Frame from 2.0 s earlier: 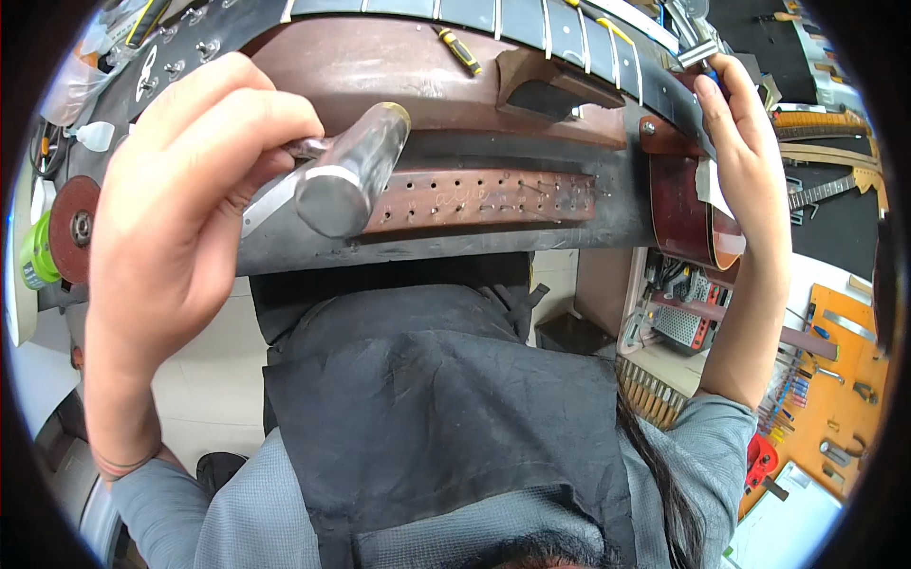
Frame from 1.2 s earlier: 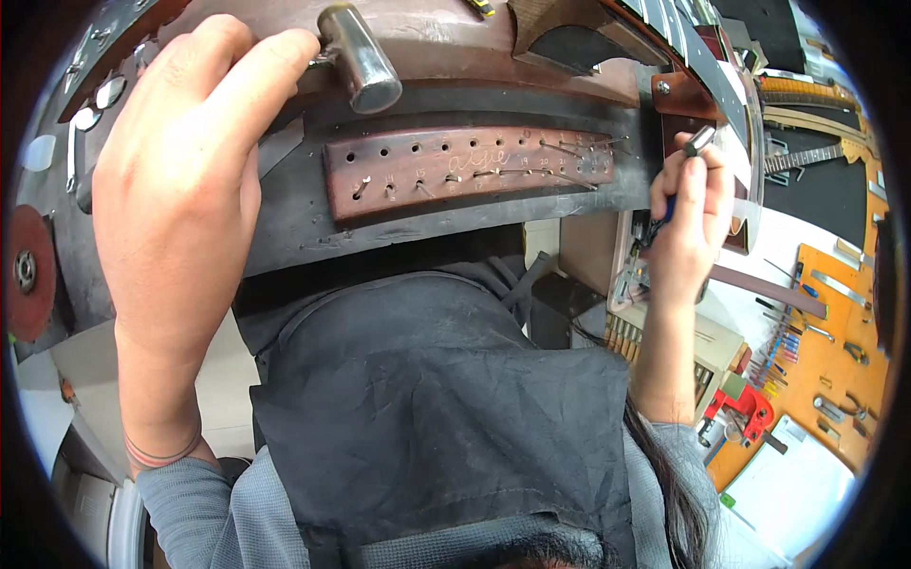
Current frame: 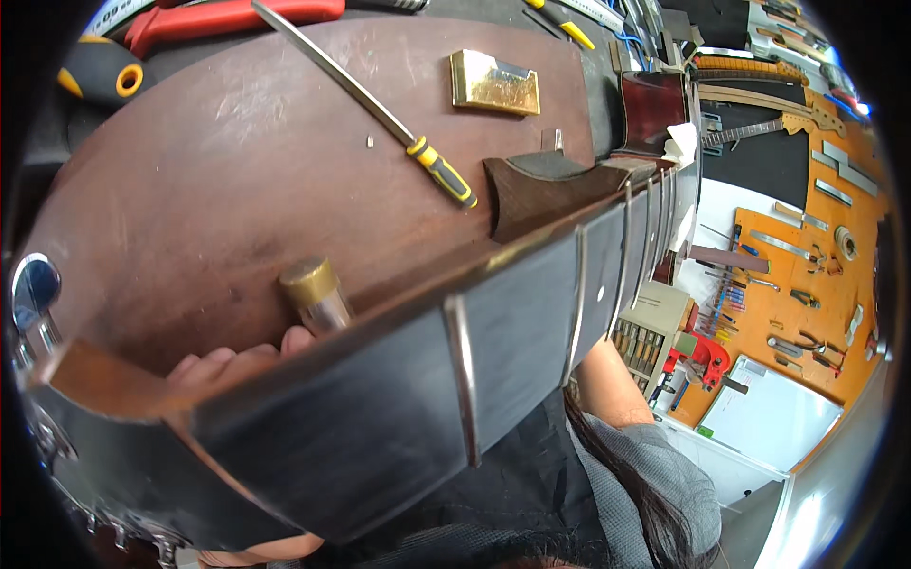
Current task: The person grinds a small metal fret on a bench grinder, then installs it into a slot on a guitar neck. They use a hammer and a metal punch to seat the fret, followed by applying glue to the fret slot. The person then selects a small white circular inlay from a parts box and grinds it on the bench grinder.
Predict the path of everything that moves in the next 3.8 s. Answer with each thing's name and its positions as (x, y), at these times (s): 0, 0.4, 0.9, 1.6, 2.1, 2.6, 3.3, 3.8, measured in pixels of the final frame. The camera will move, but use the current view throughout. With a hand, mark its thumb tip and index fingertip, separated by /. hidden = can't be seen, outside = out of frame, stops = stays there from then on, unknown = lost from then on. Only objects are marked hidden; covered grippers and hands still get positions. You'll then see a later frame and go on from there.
brass-faced steel hammer with black handle: (319, 299) (331, 337) (464, 416) (757, 506) (798, 332) (783, 308) (797, 129) (762, 187)
small blue-handled metal punch hammer: hidden hidden (568, 263) (673, 214) (679, 239) (675, 256) (685, 206) (653, 239)
left hand: (285, 401)/(295, 359) (297, 377)/(296, 355) (262, 414)/(276, 367) unknown
right hand: (594, 243)/(601, 212) (587, 248)/(590, 218) (593, 242)/(595, 216) (677, 224)/(683, 200) (658, 233)/(661, 214) (650, 242)/(669, 231) (677, 219)/(693, 199) (639, 253)/(670, 220)

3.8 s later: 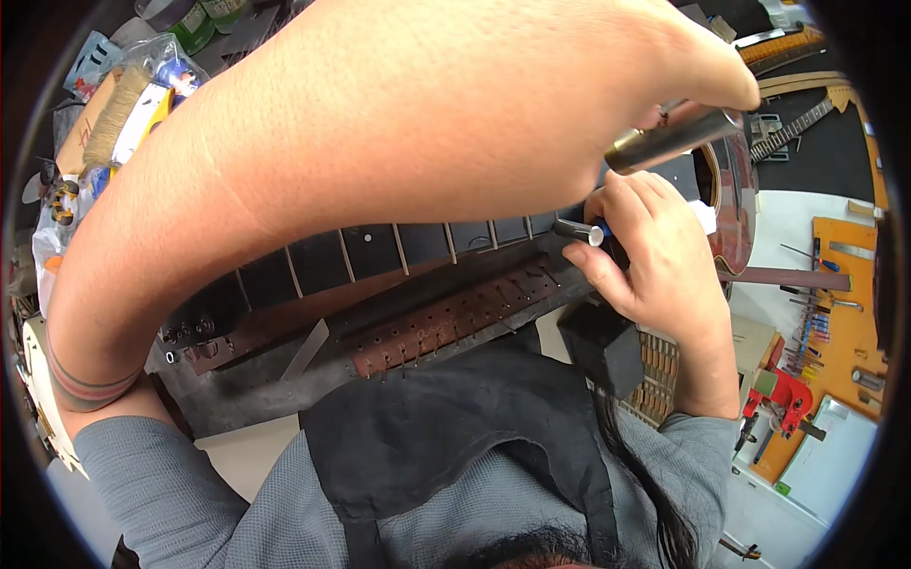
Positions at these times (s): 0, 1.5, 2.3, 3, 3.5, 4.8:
brass-faced steel hammer with black handle: (669, 139) hidden hidden hidden hidden (630, 82)
small blue-handled metal punch hammer: (588, 232) hidden hidden (595, 147) hidden (629, 272)
left hand: (611, 110)/(691, 89) (607, 120)/(673, 100) (600, 136)/(662, 120) (578, 137)/(641, 117) (554, 144)/(621, 121) (484, 263)/(592, 213)
right hand: (576, 247)/(604, 210) (584, 239)/(589, 177) (601, 239)/(592, 152) (583, 248)/(588, 103) (572, 254)/(592, 159) (612, 297)/(616, 251)

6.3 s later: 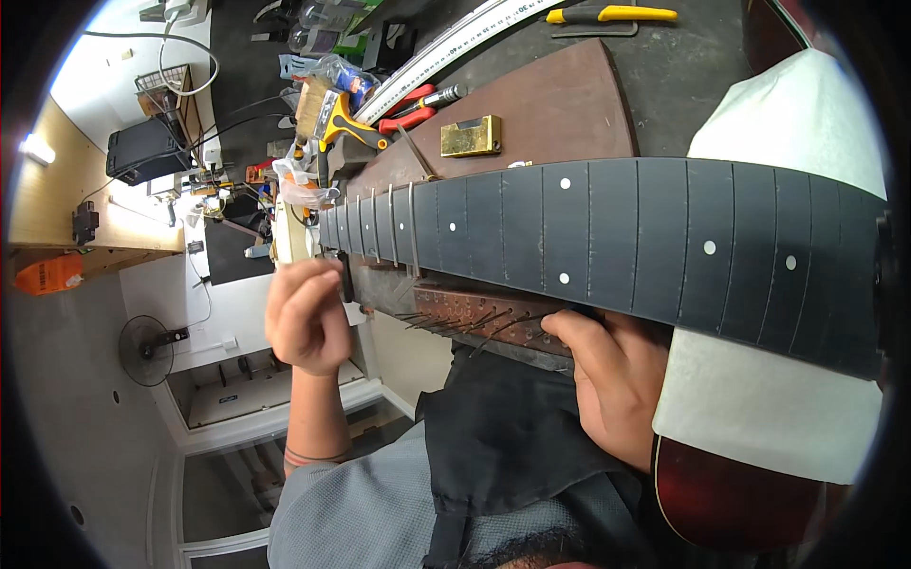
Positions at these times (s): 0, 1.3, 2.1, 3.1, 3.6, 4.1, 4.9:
small blue-handled metal punch hammer: hidden (653, 313) (656, 306) (644, 330) (640, 345) stops
small white glue bottle with nozzle: hidden (293, 245) (347, 212) (442, 243) (462, 274) (466, 279) (469, 284)
left hand: (327, 281)/(330, 271) (232, 213)/(234, 200) (343, 225)/(339, 213) (360, 275)/(336, 230) (398, 275)/(356, 235) stops
right hand: (579, 340)/(557, 316) (640, 302)/(635, 262) (646, 287)/(645, 265) (639, 308)/(631, 285) (637, 318)/(631, 295) stops

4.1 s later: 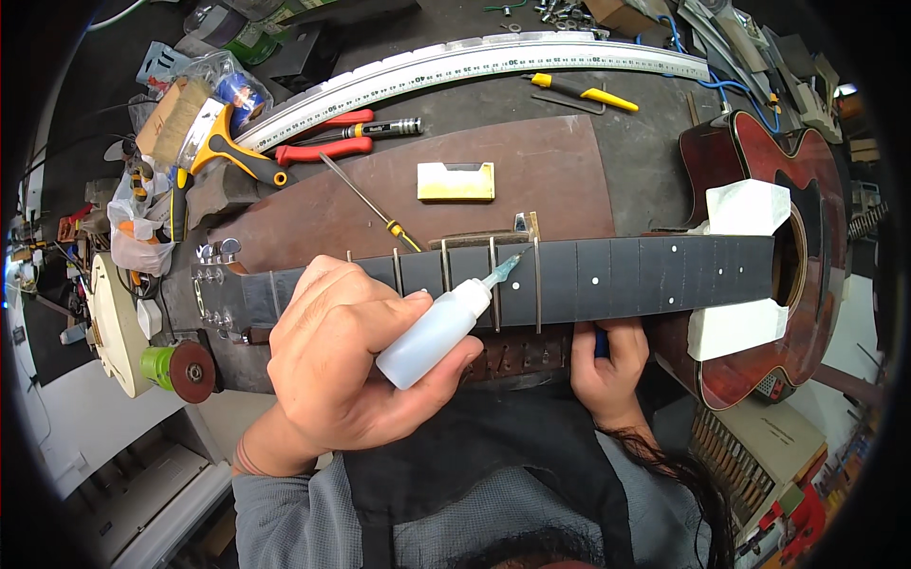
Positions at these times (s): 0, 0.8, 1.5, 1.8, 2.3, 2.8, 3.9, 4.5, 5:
small white glue bottle with nozzle: (436, 331) (438, 336) (439, 334) (439, 340) (439, 351) (440, 362) (446, 375) (424, 335) (419, 334)
left hand: (463, 341)/(421, 307) (459, 344)/(423, 309) (456, 345)/(422, 309) (458, 353)/(425, 318) (461, 366)/(425, 336) (468, 378)/(431, 358) (468, 399)/(431, 377) (462, 357)/(421, 323) (466, 344)/(425, 310)

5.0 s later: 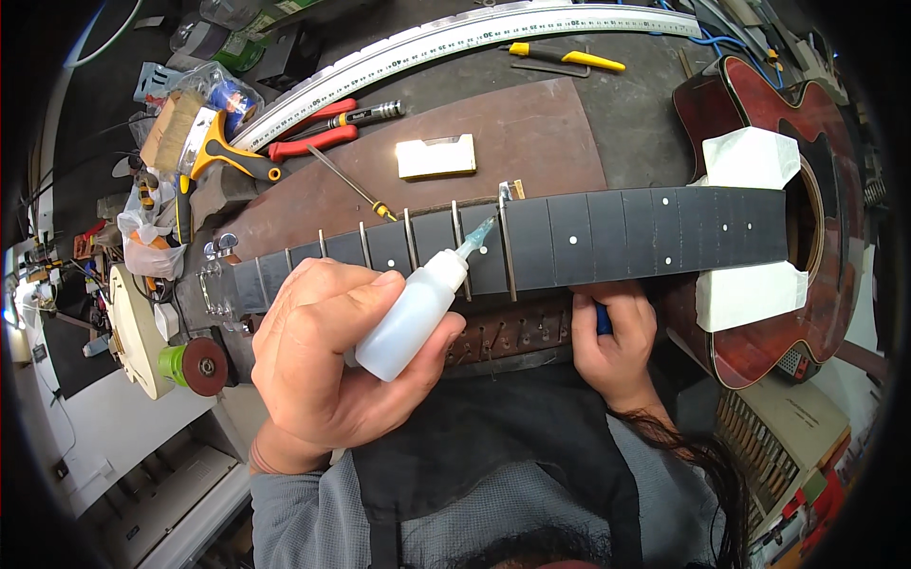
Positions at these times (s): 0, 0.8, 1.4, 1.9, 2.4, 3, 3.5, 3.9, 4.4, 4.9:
small white glue bottle with nozzle: (413, 314) (419, 333) (425, 359) (429, 374) (400, 394) (401, 301) (408, 292) (409, 314) (417, 349) (421, 369)
left hand: (444, 317)/(390, 281) (444, 334)/(400, 306) (449, 360)/(410, 339) (456, 373)/(414, 361) (444, 407)/(376, 370) (426, 307)/(381, 289) (431, 300)/(387, 283) (433, 321)/(393, 301) (439, 354)/(404, 336) (443, 372)/(403, 351)

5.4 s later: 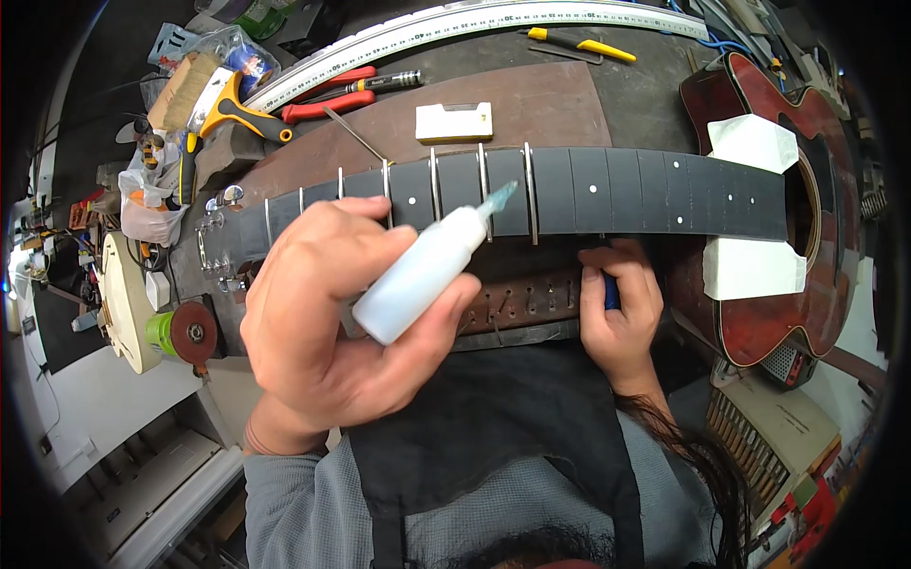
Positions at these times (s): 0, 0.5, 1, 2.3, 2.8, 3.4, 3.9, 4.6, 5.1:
small blue-handled metal punch hammer: (611, 289) (608, 291) (607, 291) (615, 271) (623, 260) (715, 44) (574, 99) (583, 112) (583, 112)
small white glue bottle with nozzle: (421, 273) (435, 245) (438, 260) (217, 280) (172, 330) (90, 370) (353, 48) (468, 49) (463, 57)
left hand: (448, 282)/(398, 241) (456, 249)/(420, 212) (461, 264)/(430, 234) (202, 313)/(221, 224) (173, 342)/(172, 301) (103, 355)/(89, 302) (357, 65)/(361, 37) (458, 68)/(469, 38) (425, 25)/outside
right hand: (592, 270)/(590, 257) (590, 272)/(587, 258) (589, 272)/(586, 258) (597, 261)/(596, 252) (627, 265)/(627, 255) (692, 53)/(691, 17) (593, 108)/(578, 89) (632, 88)/(612, 68) outside

